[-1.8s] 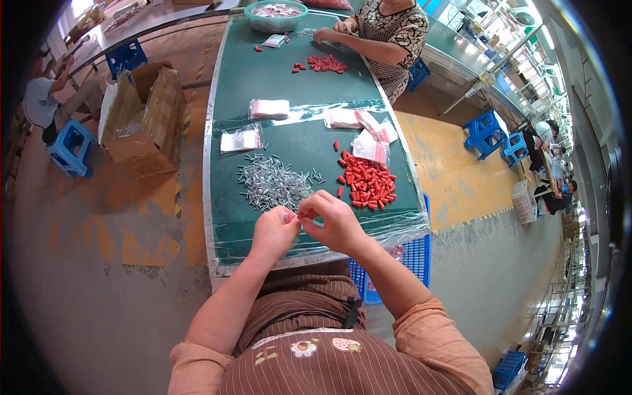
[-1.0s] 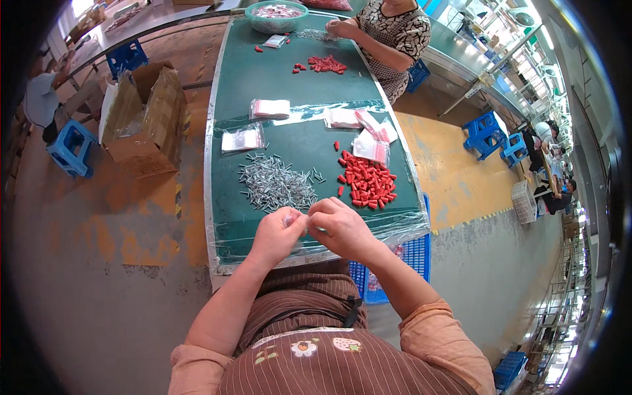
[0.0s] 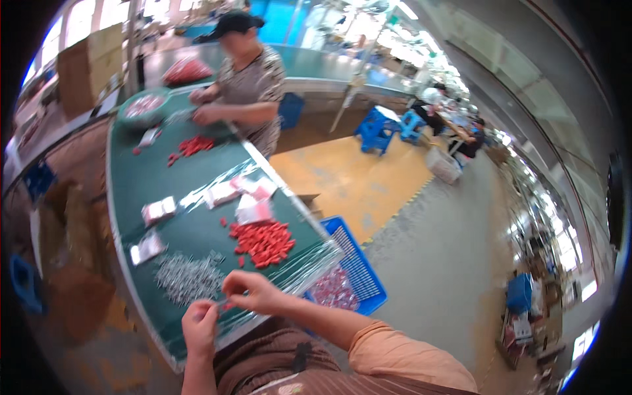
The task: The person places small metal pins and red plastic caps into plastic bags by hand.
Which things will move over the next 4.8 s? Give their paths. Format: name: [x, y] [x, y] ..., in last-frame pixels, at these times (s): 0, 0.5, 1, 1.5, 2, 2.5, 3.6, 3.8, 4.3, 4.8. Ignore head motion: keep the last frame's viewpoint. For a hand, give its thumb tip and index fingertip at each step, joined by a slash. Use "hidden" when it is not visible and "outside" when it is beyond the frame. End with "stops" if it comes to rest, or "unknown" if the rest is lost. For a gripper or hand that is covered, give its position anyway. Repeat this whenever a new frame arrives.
small clear zip bag: [223, 307] [223, 307] [347, 269] hidden hidden hidden hidden hidden hidden hidden
small clear zip bag: hidden hidden hidden [235, 327] [238, 307] [240, 314] [240, 314] [236, 305] [238, 313] [231, 315]
bunch of folded zip bags: [214, 318] [221, 323] [228, 328] [221, 324] [215, 320] [213, 319] [214, 320] [210, 319] [226, 326] [230, 331]
left hand: [216, 307]/[215, 307] [223, 309]/[222, 309] [217, 298]/[230, 296] [219, 301]/[228, 295] [232, 310]/[233, 312] [232, 309]/[231, 318] [234, 316]/[234, 315] [234, 315]/[232, 317] [241, 320]/[240, 321] [235, 323]/[234, 324]
right hand: [233, 299]/[228, 290] [230, 309]/[229, 299] [345, 261]/[344, 253] [240, 323]/[243, 319] [250, 302]/[252, 304] [245, 306]/[245, 312] [248, 311]/[248, 313] [249, 300]/[250, 291] [243, 316]/[246, 315] [241, 317]/[248, 316]

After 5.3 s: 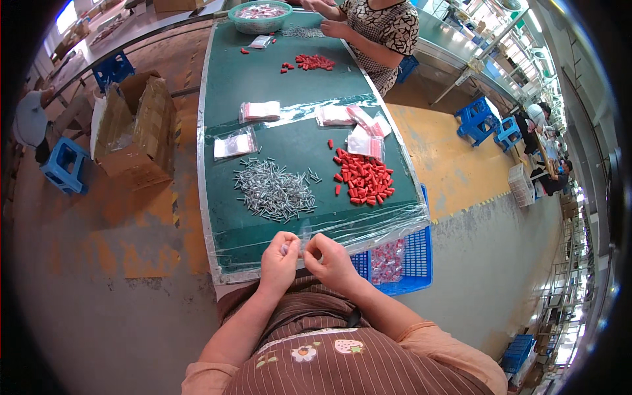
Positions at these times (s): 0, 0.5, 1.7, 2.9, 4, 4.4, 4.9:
small clear zip bag: [302, 243] [298, 238] [298, 230] [291, 224] [289, 231] [292, 227] [301, 230]
bunch of folded zip bags: [284, 249] [276, 250] [283, 231] [269, 225] [264, 226] [268, 224] [283, 230]
left hand: [297, 243]/[298, 245] [284, 243]/[282, 243] [295, 231]/[294, 233] [279, 224]/[277, 228] [280, 227]/[280, 231] [281, 226]/[280, 229] [289, 228]/[288, 229]
right hand: [308, 251]/[314, 251] [320, 176]/[323, 175] [305, 235]/[306, 228] [310, 213]/[312, 209] [324, 212]/[321, 207] [317, 214]/[320, 213] [323, 213]/[320, 206]

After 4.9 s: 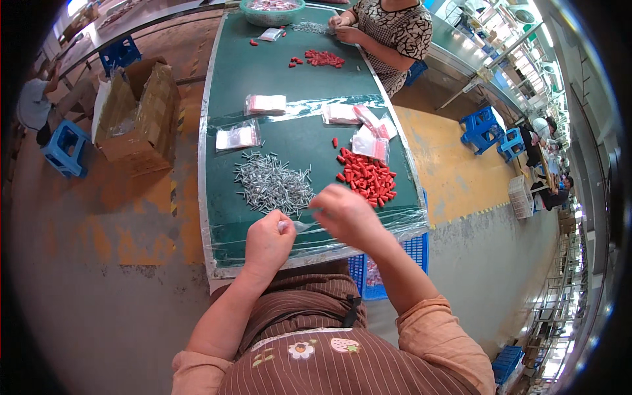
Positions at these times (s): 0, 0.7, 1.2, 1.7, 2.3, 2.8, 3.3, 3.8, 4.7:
small clear zip bag: [301, 227] [298, 229] [304, 227] [309, 224] [293, 225] [296, 228] [308, 235] [313, 230] [314, 233]
red plastic cap: hidden hidden hidden [297, 201] [297, 213] [296, 226] hidden hidden hidden
red plastic cap: hidden hidden hidden [309, 224] [291, 226] hidden hidden hidden hidden
left hand: [289, 224]/[287, 225] [286, 229]/[285, 229] [305, 223]/[301, 227] [302, 221]/[298, 224] [283, 224]/[281, 227] [289, 222]/[287, 226] [302, 234]/[303, 234] [304, 231]/[306, 230] [310, 234]/[312, 233]
right hand: [324, 212]/[322, 205] [341, 194]/[338, 189] [310, 230]/[312, 222] [318, 224]/[318, 219] [302, 203]/[303, 199] [306, 230]/[303, 225] [317, 233]/[318, 228] [324, 228]/[323, 216] [320, 232]/[319, 219]

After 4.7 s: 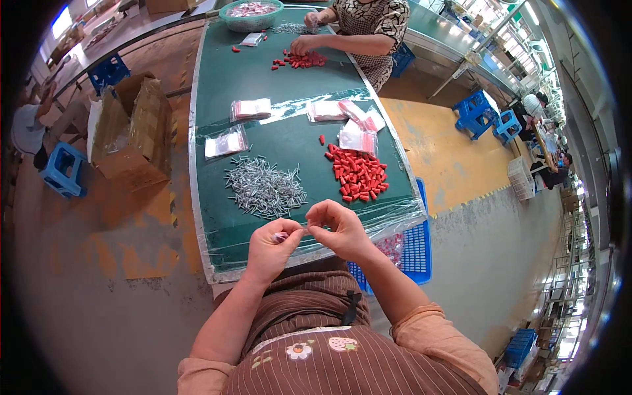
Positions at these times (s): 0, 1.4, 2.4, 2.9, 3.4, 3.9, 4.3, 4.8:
small clear zip bag: hidden [305, 236] [304, 242] [305, 244] [298, 240] [286, 237] stops
bunch of folded zip bags: [279, 237] [274, 236] [290, 248] [290, 250] [281, 242] [265, 241] stops
left hand: [302, 233]/[304, 232] [291, 229]/[300, 231] [304, 246]/[300, 245] [303, 245]/[300, 247] [294, 238]/[291, 240] [280, 237]/[277, 239] [277, 239]/[277, 242] [275, 239]/[272, 241]
right hand: [310, 230]/[309, 217] [314, 233]/[314, 234] [309, 241]/[312, 239] [309, 241]/[314, 239] [305, 249]/[308, 246] [311, 202]/[308, 197] [312, 198]/[310, 197] [315, 199]/[315, 194]

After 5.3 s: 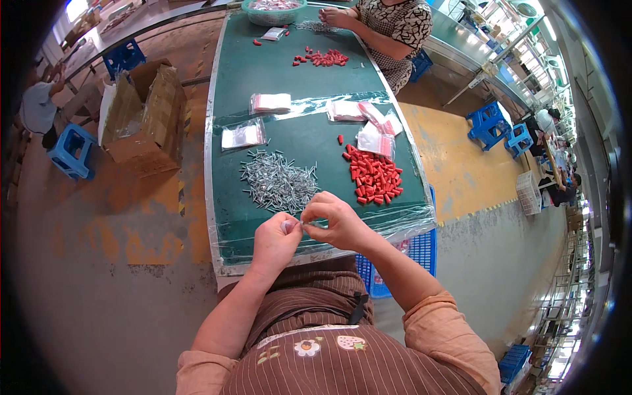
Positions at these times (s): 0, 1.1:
small clear zip bag: [302, 227] [285, 218]
bunch of folded zip bags: [287, 226] [255, 216]
left hand: [299, 227]/[296, 229] [274, 219]/[271, 220]
right hand: [308, 228]/[308, 222] [358, 183]/[359, 182]

